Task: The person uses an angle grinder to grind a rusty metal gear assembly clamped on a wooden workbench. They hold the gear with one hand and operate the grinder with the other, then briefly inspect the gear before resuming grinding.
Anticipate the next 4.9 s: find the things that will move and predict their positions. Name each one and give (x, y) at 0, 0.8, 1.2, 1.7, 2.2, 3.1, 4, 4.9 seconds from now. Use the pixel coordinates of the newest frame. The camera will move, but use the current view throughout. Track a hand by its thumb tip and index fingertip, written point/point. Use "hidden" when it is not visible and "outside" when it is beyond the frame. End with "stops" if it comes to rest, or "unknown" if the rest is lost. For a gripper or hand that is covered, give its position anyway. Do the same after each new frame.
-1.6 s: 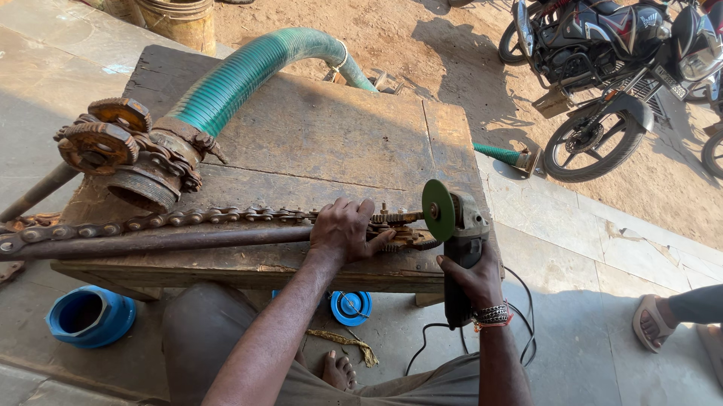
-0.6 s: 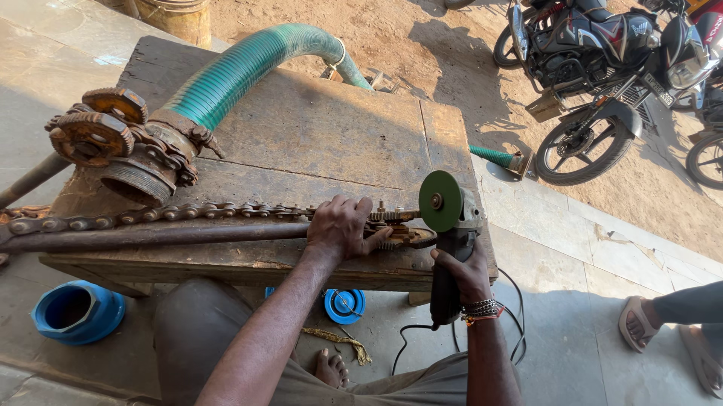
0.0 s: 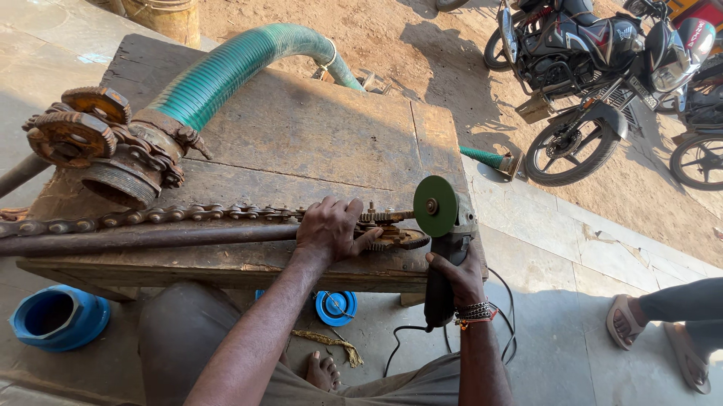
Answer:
angle grinder with green disc: (447, 242) (444, 237) (446, 252) (445, 249) (446, 260) (446, 245) (448, 240) (444, 236)
right hand: (430, 257)/(444, 237) (426, 253)/(443, 236) (428, 266)/(444, 247) (429, 264)/(440, 248) (429, 276)/(446, 256) (428, 260)/(443, 242) (432, 255)/(443, 236) (427, 252)/(442, 233)

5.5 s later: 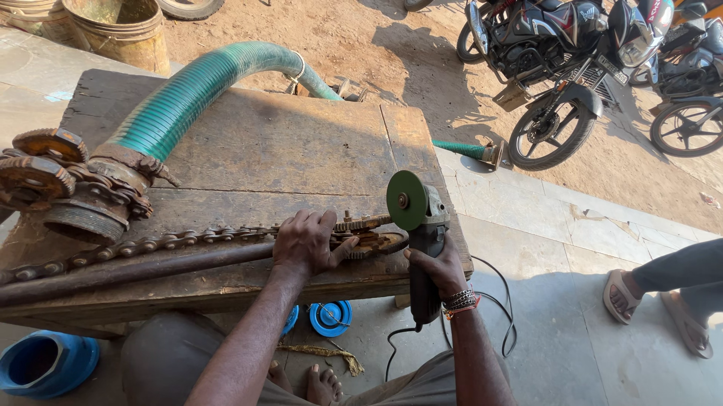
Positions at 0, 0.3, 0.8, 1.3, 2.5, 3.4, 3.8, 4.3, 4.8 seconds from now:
angle grinder with green disc: (425, 238) (429, 253) (428, 245) (428, 249) (428, 254) (430, 246) (427, 239) (429, 250) (430, 254)
right hand: (408, 255)/(422, 235) (414, 272)/(427, 252) (414, 260)/(426, 239) (419, 264)/(424, 248) (413, 272)/(427, 251) (416, 262)/(425, 243) (412, 255)/(422, 234) (413, 266)/(428, 242) (413, 270)/(426, 248)

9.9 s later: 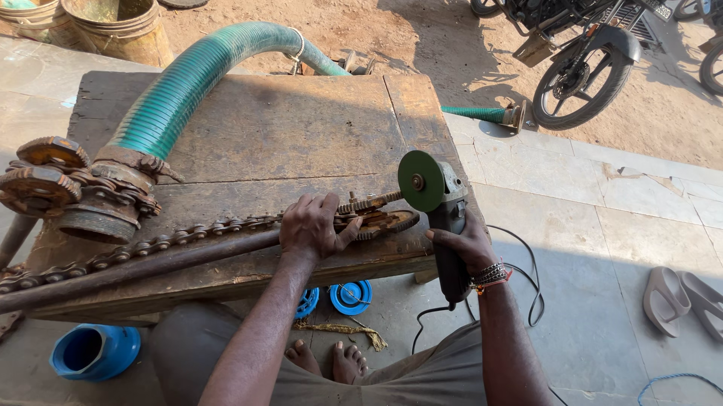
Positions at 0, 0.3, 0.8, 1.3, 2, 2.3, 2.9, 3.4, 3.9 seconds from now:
angle grinder with green disc: (444, 218) (446, 224) (449, 237) (448, 233) (447, 228) (447, 226) (445, 227) (440, 217) (447, 223)
right hand: (431, 235)/(441, 212) (434, 242)/(442, 218) (433, 254)/(443, 230) (433, 251)/(444, 228) (432, 245)/(442, 221) (432, 243)/(441, 220) (433, 242)/(439, 222) (429, 233)/(435, 217) (433, 242)/(442, 220)

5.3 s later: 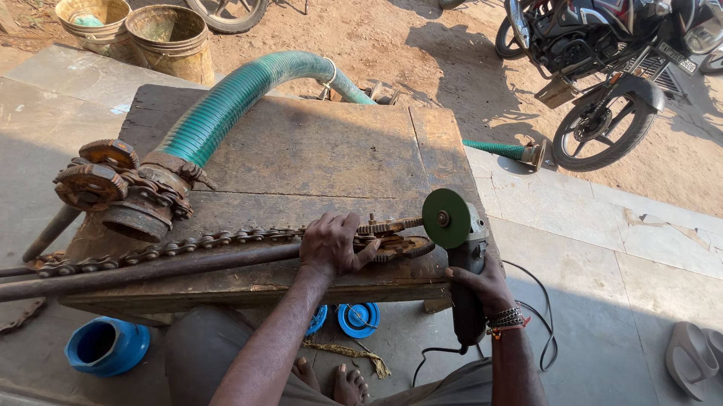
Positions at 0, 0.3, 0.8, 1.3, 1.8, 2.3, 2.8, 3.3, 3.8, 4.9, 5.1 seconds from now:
angle grinder with green disc: (464, 255) (462, 250) (456, 238) (462, 253) (463, 258) (465, 259) (466, 254) (467, 259) (467, 251) (459, 246) (461, 254)
right hand: (450, 273)/(459, 254) (449, 266)/(459, 248) (444, 254)/(453, 235) (447, 270)/(458, 249) (448, 273)/(458, 251) (453, 276)/(458, 252) (458, 272)/(457, 257) (456, 276)/(460, 251) (456, 267)/(462, 248) (447, 262)/(458, 240) (448, 270)/(457, 248)

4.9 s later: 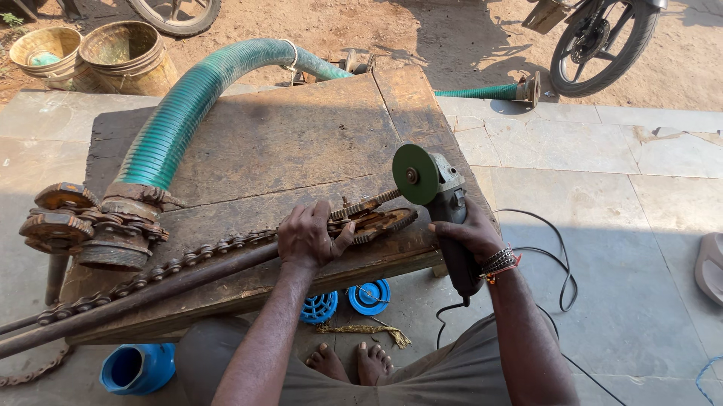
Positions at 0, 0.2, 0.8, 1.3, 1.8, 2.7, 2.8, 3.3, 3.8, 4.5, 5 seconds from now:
angle grinder with green disc: (445, 209) (448, 216) (448, 218) (447, 212) (442, 207) (451, 227) (450, 222) (448, 214) (452, 222) (448, 211) (445, 206)
right hand: (434, 229)/(444, 202) (436, 236)/(445, 211) (436, 239)/(445, 214) (435, 233)/(449, 208) (430, 228)/(443, 200) (438, 246)/(448, 216) (435, 240)/(447, 212) (439, 234)/(444, 214) (441, 242)/(450, 216) (434, 231)/(445, 204) (433, 227)/(445, 200)

